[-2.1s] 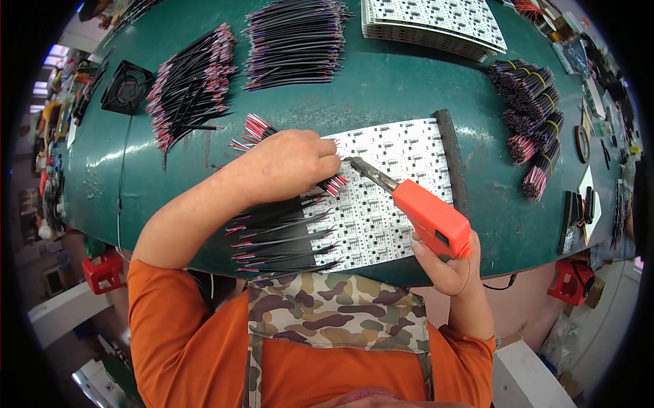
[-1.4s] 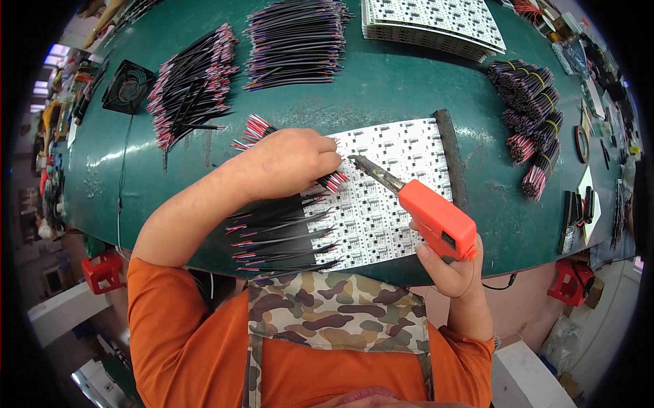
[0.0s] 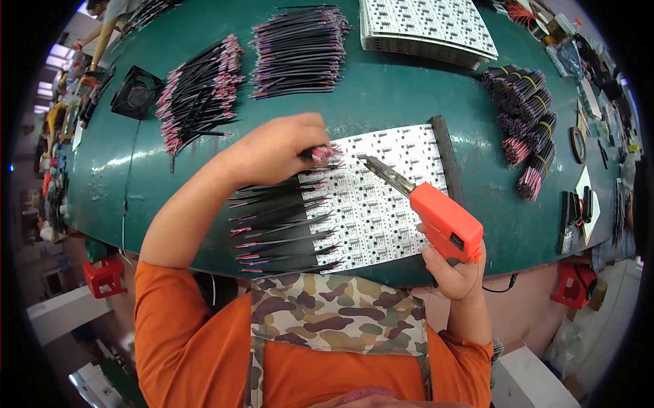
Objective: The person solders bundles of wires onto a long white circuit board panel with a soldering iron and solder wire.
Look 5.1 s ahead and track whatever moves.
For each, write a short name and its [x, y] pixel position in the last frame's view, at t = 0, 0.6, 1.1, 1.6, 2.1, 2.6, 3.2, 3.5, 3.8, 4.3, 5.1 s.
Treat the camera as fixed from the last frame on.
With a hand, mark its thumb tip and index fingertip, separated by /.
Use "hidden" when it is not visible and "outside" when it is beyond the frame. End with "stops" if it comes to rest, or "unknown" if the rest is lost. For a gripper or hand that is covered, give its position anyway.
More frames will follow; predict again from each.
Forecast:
orange soldering gun: [438, 214] [440, 218] [446, 227] [435, 225] [427, 226] [433, 228] [427, 229] [426, 231] [431, 234] [427, 232] [439, 234]
handful of black wires with red and white tips: [305, 155] [288, 104] [291, 178] [300, 180] stops
left hand: [318, 164]/[324, 153] [315, 122]/[302, 103] [319, 189]/[335, 174] [322, 198]/[341, 181] [324, 198]/[341, 182] unknown
right hand: [431, 250]/[434, 217] [433, 253]/[436, 222] [437, 262]/[442, 228] [429, 260]/[433, 226] [424, 258]/[424, 232] [423, 261]/[429, 226] [423, 262]/[425, 236] [420, 263]/[427, 226] [421, 264]/[430, 226] [422, 263]/[426, 232] [430, 265]/[433, 241]

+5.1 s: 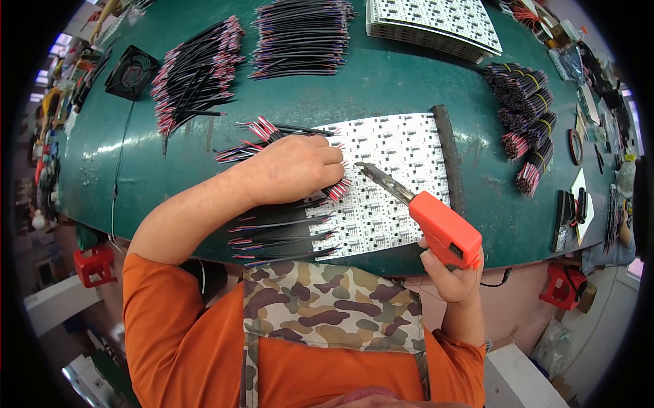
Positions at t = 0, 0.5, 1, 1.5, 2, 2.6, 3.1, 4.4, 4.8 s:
orange soldering gun: [437, 222] [442, 223] [454, 237] [447, 232] [431, 228] [424, 231] [434, 233] [435, 236] [425, 236]
handful of black wires with red and white tips: [300, 159] [282, 118] [276, 152] [294, 174] [296, 176] stops
left hand: [323, 181]/[324, 174] [315, 141]/[313, 115] [302, 163]/[322, 150] [318, 193]/[337, 180] [326, 196]/[338, 183] [327, 198]/[333, 187] [328, 197]/[332, 188] [323, 195]/[337, 183] [320, 194]/[336, 183]
right hand: [428, 254]/[431, 229] [433, 256]/[440, 224] [440, 269]/[445, 239] [436, 265]/[441, 235] [425, 260]/[427, 234] [419, 262]/[428, 224] [425, 265]/[434, 227] [428, 265]/[431, 240] [418, 267]/[425, 231]

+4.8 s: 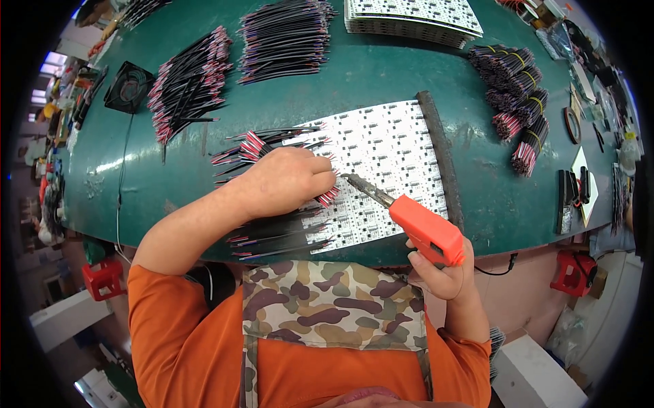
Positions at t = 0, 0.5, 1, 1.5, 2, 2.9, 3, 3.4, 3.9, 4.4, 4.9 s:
orange soldering gun: [419, 223] [418, 225] [442, 223] [439, 220] [444, 228] [438, 232] [432, 233] [426, 234] stops
handful of black wires with red and white tips: [291, 171] [291, 172] [177, 113] [168, 151] [180, 124] [294, 190] stops
left hand: [313, 189]/[328, 177] [316, 189]/[325, 179] [208, 110]/[214, 93] [163, 130]/[167, 119] [199, 113]/[190, 107] [321, 202]/[329, 194] [320, 203]/[330, 193] [320, 203]/[336, 190] [322, 203]/[325, 196] stops
right hand: [415, 256]/[419, 218] [414, 258]/[420, 222] [432, 257]/[436, 227] [427, 255]/[430, 229] [433, 258]/[437, 232] [430, 266]/[431, 236] [427, 263]/[426, 236] [422, 263]/[421, 239] [421, 265]/[425, 232] [426, 265]/[425, 242] [421, 270]/[425, 234]

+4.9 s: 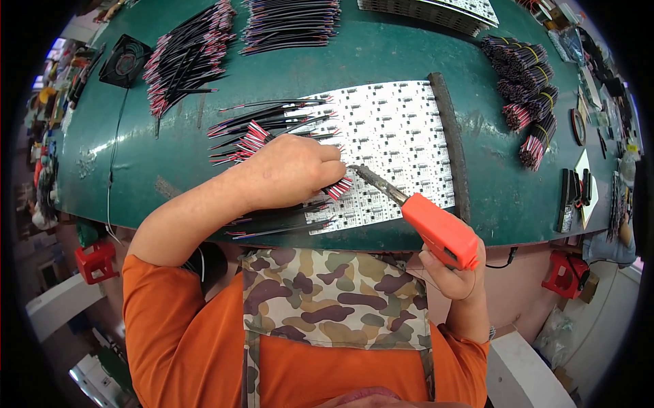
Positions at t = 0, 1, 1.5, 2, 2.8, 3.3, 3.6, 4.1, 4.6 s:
orange soldering gun: [432, 223] [433, 225] [430, 227] [433, 229] [449, 233] [449, 237] [439, 235] [434, 232] [430, 234]
handful of black wires with red and white tips: [296, 162] [295, 161] [296, 159] [296, 161] [278, 138] [293, 177] stops
left hand: [322, 182]/[326, 173] [319, 179]/[336, 170] [320, 179]/[335, 171] [323, 179]/[329, 175] [326, 155]/[319, 136] [321, 193]/[337, 182] [325, 194]/[330, 187] [323, 195]/[340, 183] [323, 195]/[339, 183]
right hand: [425, 256]/[431, 219] [429, 257]/[429, 228] [426, 259]/[428, 232] [426, 263]/[431, 224] [437, 266]/[448, 230] [438, 267]/[443, 239] [432, 264]/[435, 237] [426, 265]/[432, 229] [426, 263]/[433, 229]

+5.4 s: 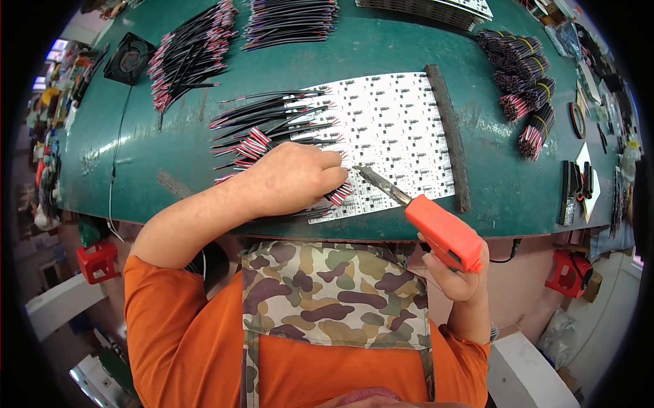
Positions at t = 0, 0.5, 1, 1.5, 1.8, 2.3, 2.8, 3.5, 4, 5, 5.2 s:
orange soldering gun: [436, 225] [433, 228] [440, 230] [432, 230] [430, 231] [442, 231] [435, 232] [449, 228] [436, 228] [454, 227] [453, 227]
handful of black wires with red and white tips: [296, 168] [297, 169] [297, 169] [298, 171] [300, 172] [301, 170] [300, 166] [300, 167] [299, 168] [199, 105] [192, 114]
left hand: [321, 188]/[340, 173] [324, 185]/[331, 175] [326, 185]/[330, 178] [329, 190]/[328, 182] [330, 190]/[328, 182] [327, 189]/[330, 182] [324, 190]/[331, 180] [326, 193]/[330, 182] [328, 189]/[329, 182] [246, 96]/[251, 83] [202, 88]/[207, 81]
right hand: [429, 259]/[437, 218] [429, 256]/[437, 220] [432, 261]/[441, 222] [427, 260]/[434, 224] [429, 259]/[439, 215] [432, 264]/[441, 221] [431, 259]/[432, 237] [439, 259]/[441, 234] [430, 258]/[432, 231] [441, 259]/[445, 231] [439, 258]/[442, 233]

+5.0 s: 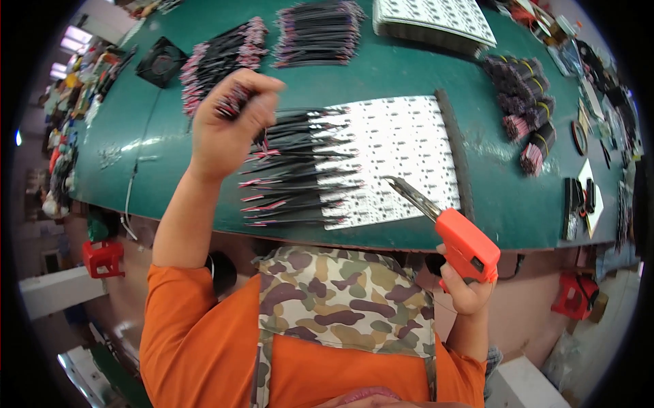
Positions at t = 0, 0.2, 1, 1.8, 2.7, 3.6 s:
orange soldering gun: [460, 238] [459, 237] [464, 240] [452, 249] [443, 251] [445, 252]
handful of black wires with red and white tips: [240, 110] [227, 119] [273, 136] [320, 195] stops
left hand: [282, 107]/[287, 97] [239, 97]/[244, 92] [294, 127]/[296, 113] [344, 212]/[357, 202] [346, 213]/[347, 205] [345, 210]/[349, 203]
right hand: [447, 268]/[452, 241] [446, 267]/[449, 243] [450, 272]/[456, 247] [442, 279]/[445, 252] [436, 279]/[444, 242] [437, 282]/[446, 241]

